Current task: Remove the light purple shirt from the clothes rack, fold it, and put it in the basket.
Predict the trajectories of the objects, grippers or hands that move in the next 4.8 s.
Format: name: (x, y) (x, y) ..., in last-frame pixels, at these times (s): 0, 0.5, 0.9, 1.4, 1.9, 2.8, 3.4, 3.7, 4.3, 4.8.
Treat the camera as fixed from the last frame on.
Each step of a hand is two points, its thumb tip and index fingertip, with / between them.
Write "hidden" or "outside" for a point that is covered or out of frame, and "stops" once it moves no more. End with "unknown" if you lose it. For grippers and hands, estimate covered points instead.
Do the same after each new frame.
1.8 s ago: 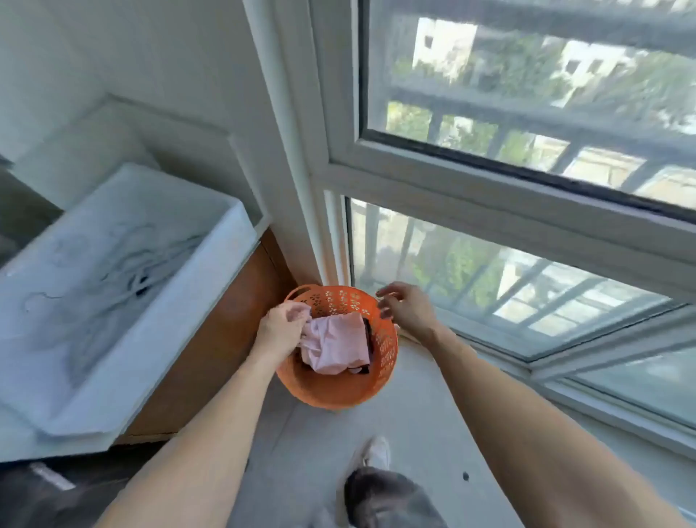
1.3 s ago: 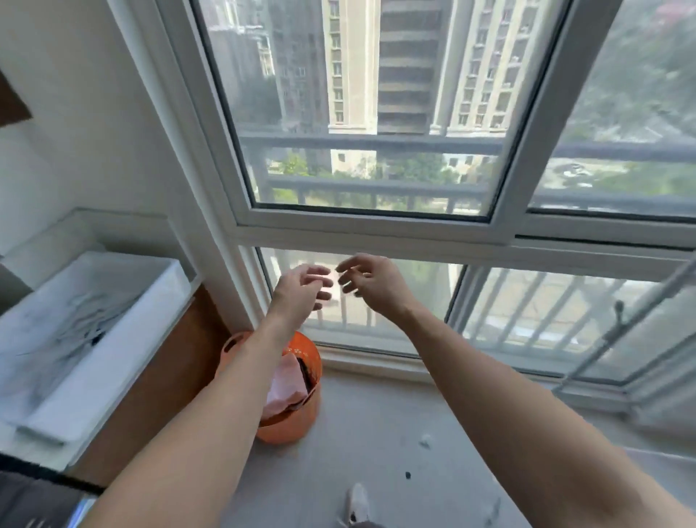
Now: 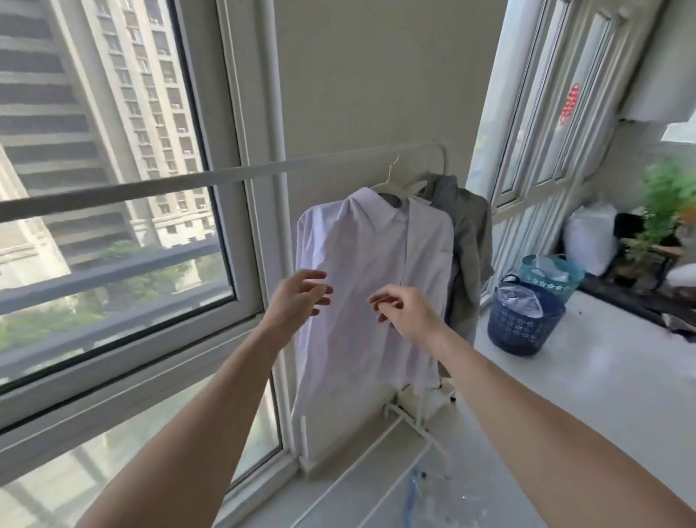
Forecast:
light purple shirt: (370, 294) (380, 280) (390, 275) (347, 290) outside hidden hidden hidden hidden hidden
white clothes hanger: (388, 192) (388, 192) (376, 189) (317, 190) outside hidden hidden hidden hidden hidden
left hand: (321, 290)/(328, 280) (356, 218)/(344, 196) (348, 210)/(348, 213) (301, 209)/(289, 218) outside unknown
right hand: (384, 305)/(370, 307) (413, 190)/(409, 185) (380, 193)/(375, 191) (321, 204)/(326, 200) outside unknown

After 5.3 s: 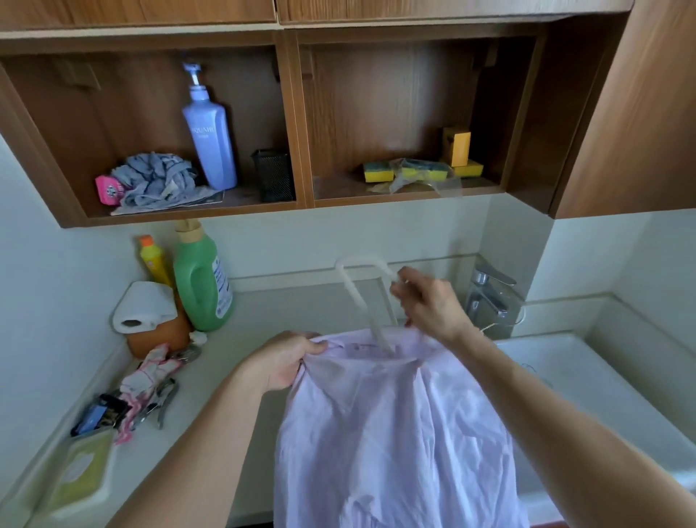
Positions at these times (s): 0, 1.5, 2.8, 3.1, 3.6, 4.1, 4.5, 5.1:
light purple shirt: (394, 435) (372, 472) (275, 439) (250, 486) outside outside outside (313, 380)
left hand: (323, 350)/(336, 348) (311, 357)/(306, 359) (213, 278)/(217, 284) (192, 266)/(169, 302) outside unknown
right hand: (395, 285)/(404, 295) (400, 377)/(398, 379) (321, 311)/(321, 299) (301, 284)/(324, 293) (196, 301)/(89, 317) unknown

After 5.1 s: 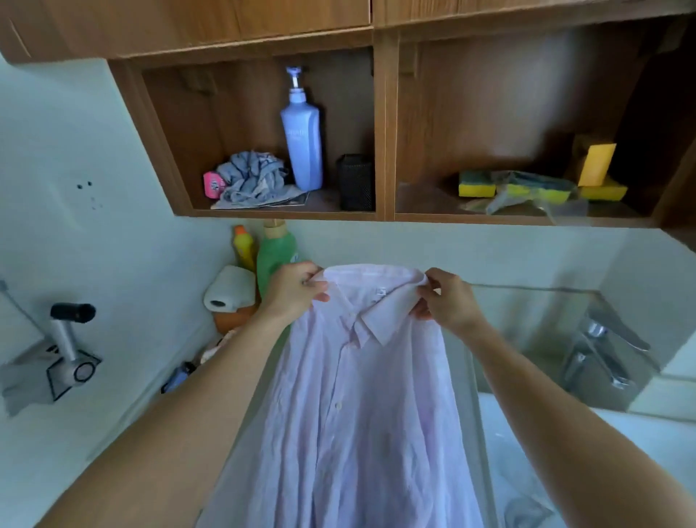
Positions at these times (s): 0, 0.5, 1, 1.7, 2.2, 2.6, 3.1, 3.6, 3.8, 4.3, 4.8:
light purple shirt: (359, 414) (368, 394) (371, 365) (364, 363) (362, 383) (372, 398) (367, 398) (350, 373) (346, 371) (368, 378) (363, 369)
left hand: (324, 286)/(326, 285) (325, 324)/(325, 323) (354, 313)/(348, 302) (336, 310)/(333, 302) (369, 363)/(365, 349) (391, 373)/(393, 356) (402, 414)/(400, 378) (496, 345)/(480, 328) (454, 304)/(451, 301) (459, 300)/(447, 256) (346, 225)/(375, 235)
right hand: (426, 290)/(423, 296) (407, 323)/(405, 326) (388, 315)/(393, 299) (388, 308)/(391, 299) (385, 325)/(380, 313) (461, 411)/(478, 406) (494, 432)/(496, 412) (486, 302)/(479, 293) (462, 327)/(468, 304) (457, 252)/(449, 242) (448, 340)/(452, 318)

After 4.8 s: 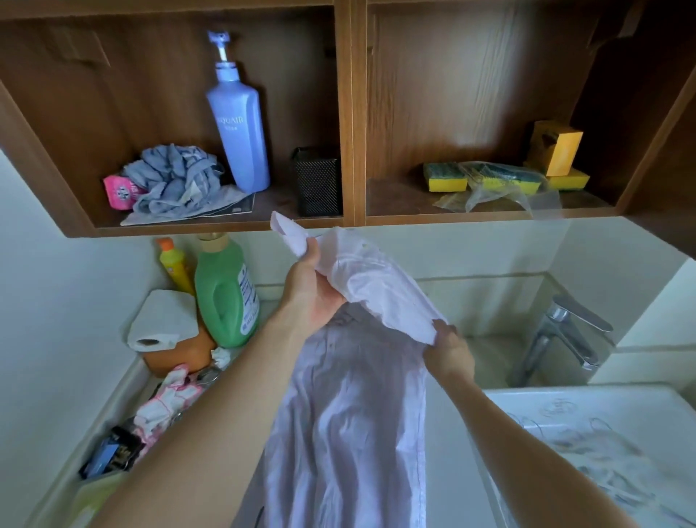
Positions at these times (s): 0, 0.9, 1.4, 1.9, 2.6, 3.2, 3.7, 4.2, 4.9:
light purple shirt: (348, 403) (346, 397) (346, 401) (340, 402) (354, 396) (353, 401) (347, 442) (321, 463) (313, 488)
left hand: (311, 237)/(345, 245) (274, 336)/(287, 342) (270, 362)/(269, 357) (278, 372)/(275, 353) (322, 373)/(314, 354) (307, 365)/(302, 350) (321, 450)/(302, 424) (279, 522)/(275, 482) outside
right hand: (431, 350)/(430, 323) (445, 378)/(431, 346) (440, 344)/(442, 339) (386, 354)/(392, 339) (411, 340)/(411, 328) (396, 330)/(398, 314) (376, 436)/(381, 407) (409, 515)/(419, 471) outside

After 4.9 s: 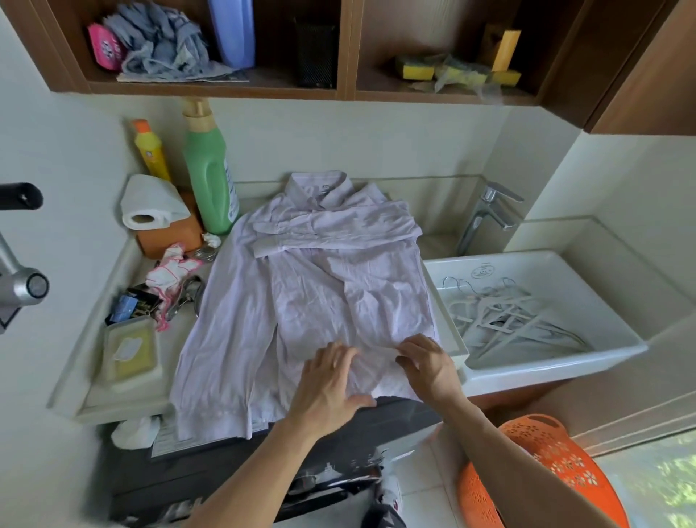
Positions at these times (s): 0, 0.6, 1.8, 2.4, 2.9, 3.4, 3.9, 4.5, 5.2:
light purple shirt: (326, 299) (330, 300) (331, 298) (340, 290) (328, 253) (332, 251) (353, 243) (349, 246) (350, 256)
left hand: (372, 397)/(359, 355) (321, 349)/(332, 347) (371, 352)/(363, 340) (223, 339)/(202, 331) (223, 207)/(223, 209) (271, 207)/(281, 184) (341, 186)/(328, 159) (245, 255)/(256, 222) (322, 235)/(309, 226)
right hand: (400, 359)/(400, 355) (448, 348)/(423, 327) (379, 352)/(378, 356) (292, 307)/(282, 298) (207, 276)/(210, 286) (301, 189)/(292, 193) (355, 190)/(347, 177) (392, 160)/(387, 158) (430, 207)/(426, 199)

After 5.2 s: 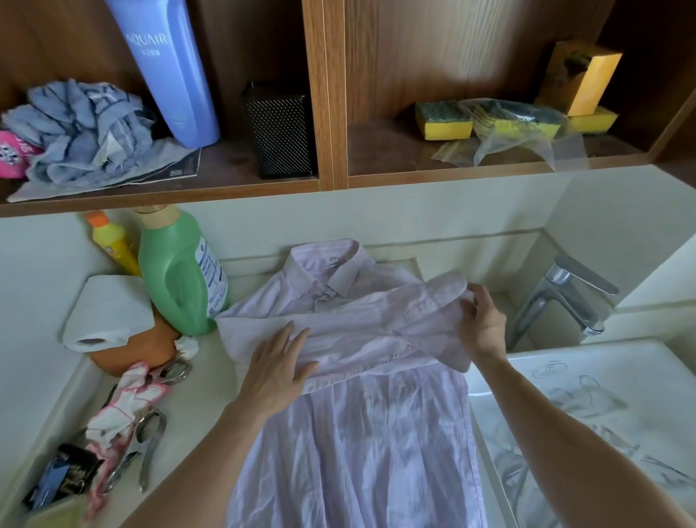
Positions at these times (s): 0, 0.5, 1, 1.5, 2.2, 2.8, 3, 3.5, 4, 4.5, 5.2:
light purple shirt: (353, 386) (354, 385) (345, 375) (337, 372) (345, 371) (347, 365) (348, 363) (345, 352) (353, 361) (353, 358) (349, 386)
left hand: (314, 358)/(303, 330) (334, 354)/(320, 340) (301, 361)/(294, 340) (279, 353)/(264, 334) (271, 326)/(264, 298) (297, 316)/(291, 310) (289, 280)/(268, 258) (284, 297)/(272, 280) (270, 299)/(257, 297) (318, 293)/(307, 259) (296, 265)/(302, 276)
right hand: (471, 307)/(465, 293) (351, 351)/(346, 338) (413, 321)/(416, 312) (382, 326)/(385, 305) (409, 348)/(400, 323) (418, 311)/(423, 310) (375, 278)/(377, 259) (364, 259)/(365, 254) (389, 268)/(396, 266) (376, 259)/(386, 259) (389, 270)/(396, 276)

